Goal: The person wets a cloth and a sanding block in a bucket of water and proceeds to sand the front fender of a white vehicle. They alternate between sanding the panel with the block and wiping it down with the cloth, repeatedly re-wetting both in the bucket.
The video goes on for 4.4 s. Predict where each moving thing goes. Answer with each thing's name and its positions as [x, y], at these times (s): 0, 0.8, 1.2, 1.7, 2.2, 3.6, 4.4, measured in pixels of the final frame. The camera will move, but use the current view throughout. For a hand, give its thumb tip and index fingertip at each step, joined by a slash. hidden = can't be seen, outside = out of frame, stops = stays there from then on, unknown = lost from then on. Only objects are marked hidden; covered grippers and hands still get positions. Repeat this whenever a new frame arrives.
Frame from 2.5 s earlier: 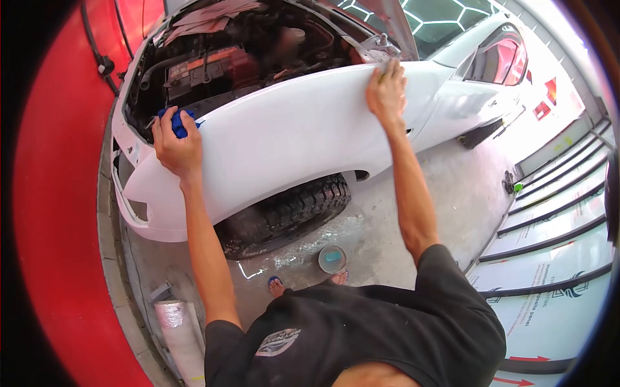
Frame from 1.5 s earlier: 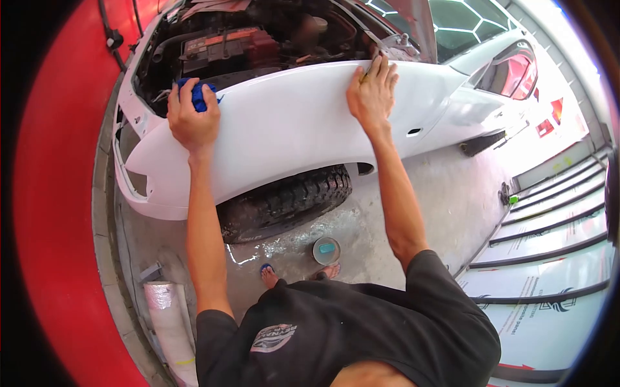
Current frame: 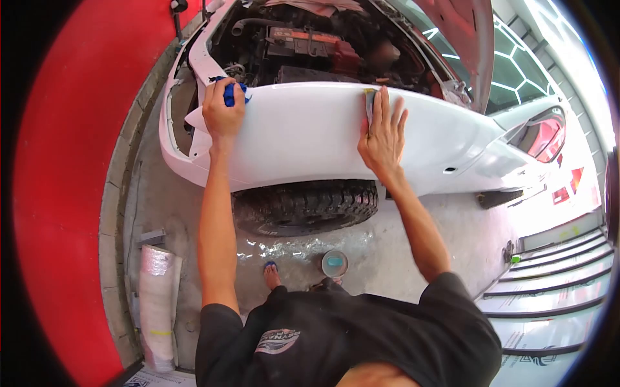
blue cloth: [232, 92] [229, 94] [230, 94] [229, 94] [231, 95] [468, 120] [493, 138]
grey and yellow sanding block: [373, 104] [363, 98] [380, 100] [342, 91] [317, 98] [416, 228] [427, 253]
left hand: [235, 85]/[231, 79] [235, 89]/[229, 80] [233, 90]/[227, 81] [233, 90]/[228, 81] [236, 89]/[231, 81] [470, 127]/[476, 108] [491, 144]/[500, 131]
right hand: [359, 119]/[374, 89] [347, 112]/[368, 85] [356, 111]/[380, 87] [327, 100]/[355, 80] [308, 113]/[335, 85] [416, 230]/[410, 238] [426, 254]/[419, 263]

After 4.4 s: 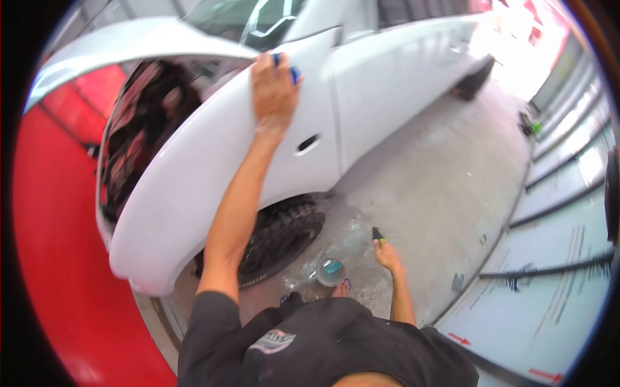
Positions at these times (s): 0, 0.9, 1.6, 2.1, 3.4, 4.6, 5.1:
blue cloth: [289, 70] [344, 239] [323, 266] [310, 304] [345, 289] [401, 204] [484, 176]
grey and yellow sanding block: [378, 236] hidden [422, 296] [451, 269] [448, 257] [496, 244] [481, 175]
left hand: [301, 77]/[283, 54] [353, 230]/[355, 226] [317, 253]/[322, 259] [298, 294]/[303, 295] [345, 273]/[342, 278] [403, 189]/[396, 195] [489, 171]/[482, 166]
right hand: [373, 240]/[377, 250] [380, 354]/[376, 356] [423, 296]/[415, 298] [450, 265]/[444, 271] [448, 254]/[442, 261] [497, 241]/[490, 246] [483, 171]/[473, 174]

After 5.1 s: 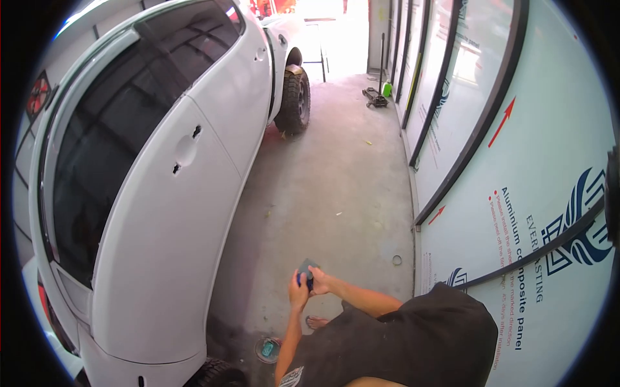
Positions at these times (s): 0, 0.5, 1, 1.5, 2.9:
blue cloth: [303, 282] [283, 302] [285, 301] [267, 306] [257, 340]
grey and yellow sanding block: [309, 269] [264, 295] [259, 326] [342, 371] [267, 348]
left hand: [304, 274]/[297, 269] [259, 293]/[265, 290] [257, 328]/[257, 320] [332, 371]/[334, 368] [269, 346]/[267, 349]
right hand: [306, 267]/[300, 274] [269, 300]/[273, 310] [270, 302]/[274, 309] [257, 307]/[259, 309] [254, 345]/[255, 340]

